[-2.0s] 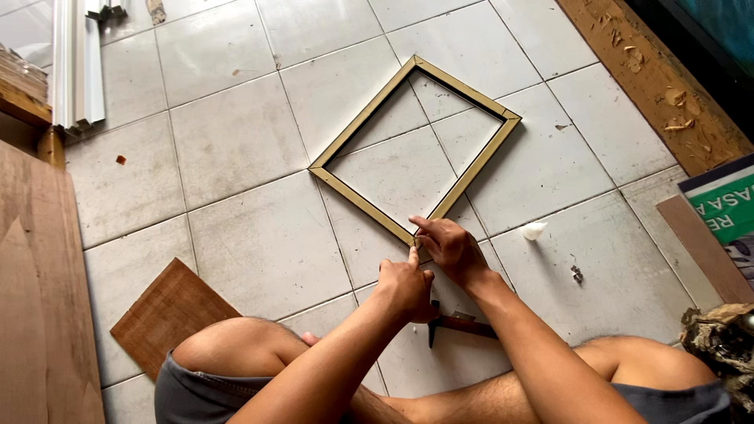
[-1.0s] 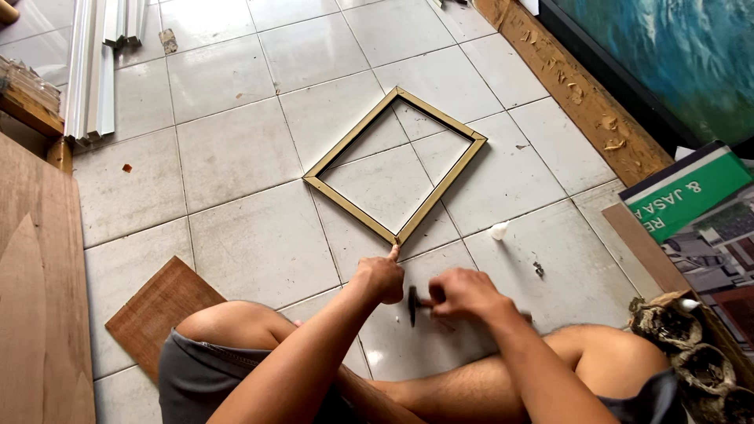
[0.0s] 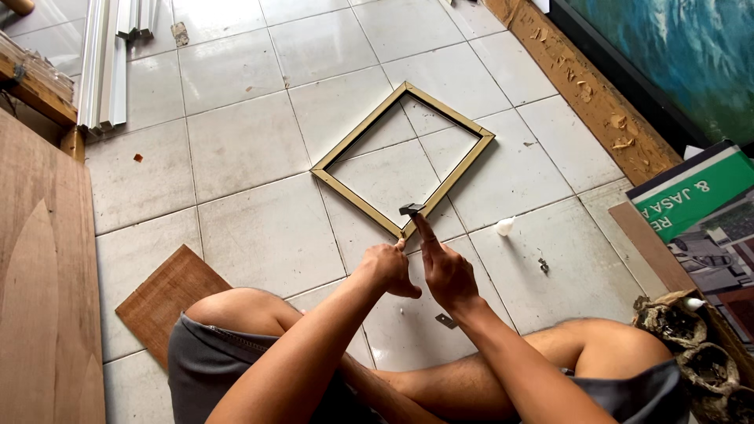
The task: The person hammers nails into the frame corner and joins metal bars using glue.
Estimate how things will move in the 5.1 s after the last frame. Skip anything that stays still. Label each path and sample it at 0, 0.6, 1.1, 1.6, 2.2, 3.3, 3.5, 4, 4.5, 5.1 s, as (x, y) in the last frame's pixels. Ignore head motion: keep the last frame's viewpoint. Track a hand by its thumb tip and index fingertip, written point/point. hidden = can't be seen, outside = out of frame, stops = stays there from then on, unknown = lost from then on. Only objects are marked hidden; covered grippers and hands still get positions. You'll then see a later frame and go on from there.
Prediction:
hammer with wooden handle: (436, 252) (434, 263) (434, 260) (465, 263) (478, 282) (478, 282) (478, 282) (478, 282) (478, 282) (474, 277)
left hand: (422, 295)/(399, 265) (423, 300)/(400, 265) (421, 300)/(399, 266) (417, 273)/(419, 265) (421, 287)/(428, 261) (420, 298)/(418, 273) stops
right hand: (425, 246)/(416, 214) (423, 257)/(410, 231) (421, 254)/(406, 226) (454, 270)/(455, 259) (542, 257)/(547, 255) (414, 232)/(408, 228) (411, 239)/(409, 235) (410, 235)/(409, 232) (412, 238)/(410, 235) (440, 280)/(457, 260)

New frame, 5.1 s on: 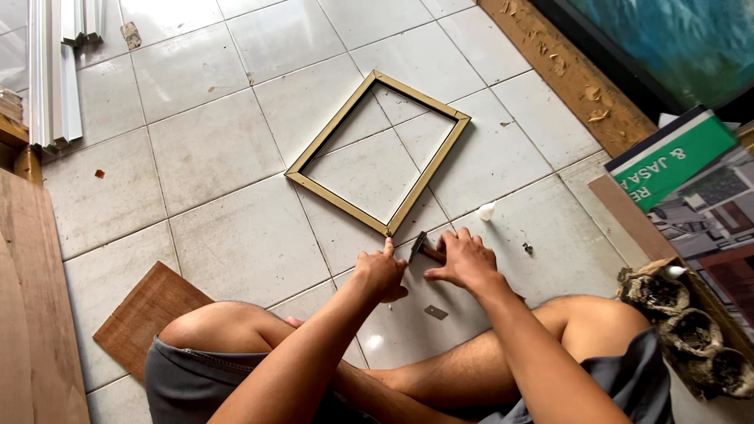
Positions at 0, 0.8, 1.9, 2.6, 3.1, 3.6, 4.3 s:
gold rectangular picture frame: (379, 151) (379, 151) (379, 151) (379, 151) (369, 151) (355, 160) (357, 150)
hammer with wooden handle: (459, 266) (421, 260) (421, 261) (450, 259) (446, 282) stops
left hand: (406, 294)/(402, 268) (405, 304)/(385, 264) (408, 310)/(387, 272) (391, 255)/(387, 254) (391, 223)/(381, 208) (371, 209)/(363, 194) (406, 244)/(406, 210)
right hand: (426, 273)/(442, 250) (405, 250)/(398, 225) (406, 249)/(399, 223) (419, 252)/(429, 255) (400, 250)/(397, 252) (424, 209)/(419, 200) (501, 243)/(499, 239)

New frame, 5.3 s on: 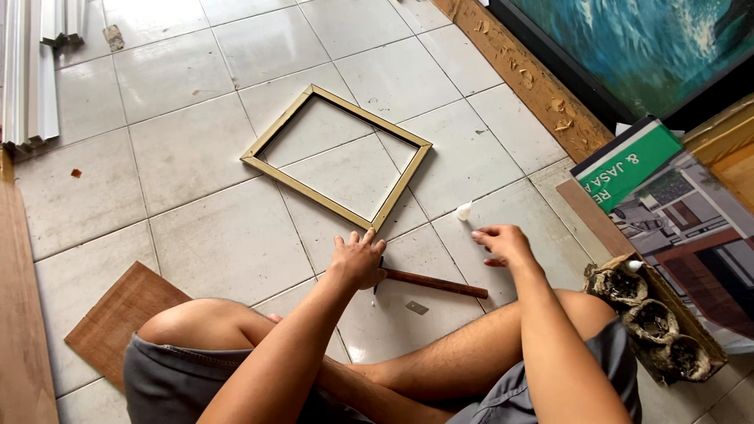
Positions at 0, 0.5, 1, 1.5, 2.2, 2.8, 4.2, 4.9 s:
hammer with wooden handle: (429, 281) (429, 281) (429, 281) (429, 281) (426, 237) (406, 250) (423, 245) (459, 275)
left hand: (386, 276)/(383, 245) (388, 278)/(384, 251) (391, 277)/(386, 258) (392, 279)/(386, 260) (372, 267)/(374, 257) (388, 289)/(372, 265) (392, 287)/(370, 271) (403, 284)/(419, 255)
right hand: (474, 235)/(478, 231) (436, 229)/(440, 226) (380, 216)/(369, 212) (377, 224)/(372, 199) (417, 231)/(417, 230) (395, 242)/(380, 219) (404, 241)/(393, 223) (480, 241)/(481, 233)

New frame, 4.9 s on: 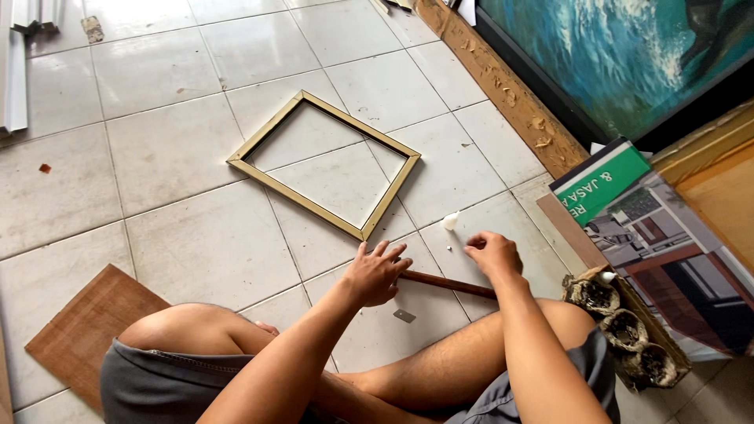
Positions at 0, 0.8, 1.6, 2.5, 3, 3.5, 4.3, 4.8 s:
hammer with wooden handle: (441, 283) (441, 283) (441, 283) (432, 264) (398, 248) (394, 256) (394, 256) (433, 271)
left hand: (393, 292)/(409, 263) (378, 295)/(375, 265) (383, 298)/(376, 269) (379, 295)/(373, 268) (385, 296)/(375, 265) (387, 296)/(373, 265) (388, 296)/(374, 265) (370, 267)/(363, 262)
right hand: (467, 251)/(468, 244) (370, 227)/(371, 223) (370, 233)/(366, 213) (413, 254)/(413, 251) (388, 242)/(381, 216) (381, 244)/(374, 224) (382, 250)/(372, 223) (399, 265)/(406, 267)

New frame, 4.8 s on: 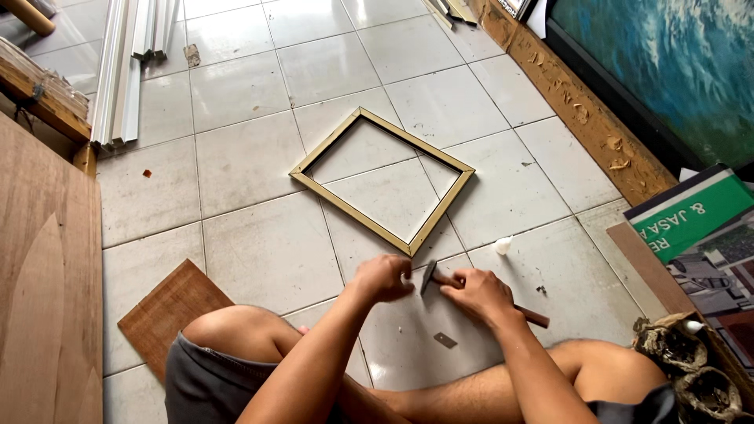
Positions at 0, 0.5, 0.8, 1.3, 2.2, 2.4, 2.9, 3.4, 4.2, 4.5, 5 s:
gold rectangular picture frame: (383, 178) (386, 178) (378, 156) (404, 181) (706, 165) (724, 171) (616, 142) stops
left hand: (413, 286)/(406, 280) (391, 285)/(383, 280) (386, 241)/(388, 240) (322, 208)/(352, 234) (592, 188)/(570, 150) (573, 203)/(555, 170) (543, 206)/(521, 170) (460, 195)/(426, 166) (406, 135)/(388, 116) (383, 111)/(364, 97) (399, 65)/(392, 53)
right hand: (442, 288)/(449, 290) (392, 250)/(395, 231) (388, 205)/(403, 201) (498, 205)/(474, 228) (705, 251)/(713, 260) (700, 247)/(696, 255) (676, 214)/(704, 210) (453, 188)/(463, 180) (425, 89)/(436, 88) (423, 65)/(435, 60) (404, 51)/(411, 53)

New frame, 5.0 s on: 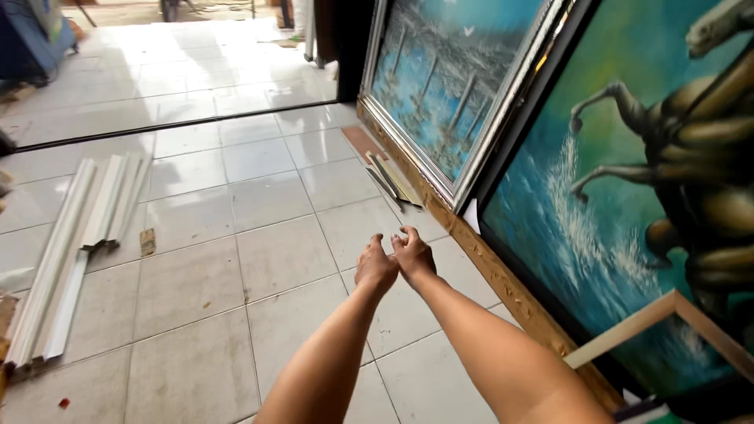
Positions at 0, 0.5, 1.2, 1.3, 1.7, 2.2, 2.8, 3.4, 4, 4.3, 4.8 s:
bundle of short gold and black frame bars: (391, 183) (391, 183) (387, 99) (381, 106) (384, 142) (305, 266) hidden hidden hidden hidden hidden
left hand: (390, 255)/(380, 237) (388, 229)/(375, 219) (402, 291)/(387, 253) (402, 287)/(384, 252) (398, 274)/(390, 252) (370, 289)/(340, 308) (330, 423)/(301, 406) outside outside outside outside
right hand: (394, 235)/(401, 231) (412, 234)/(421, 229) (410, 218)/(424, 195) (402, 216)/(416, 199) (407, 255)/(414, 232) (357, 307)/(364, 297) outside outside outside outside outside

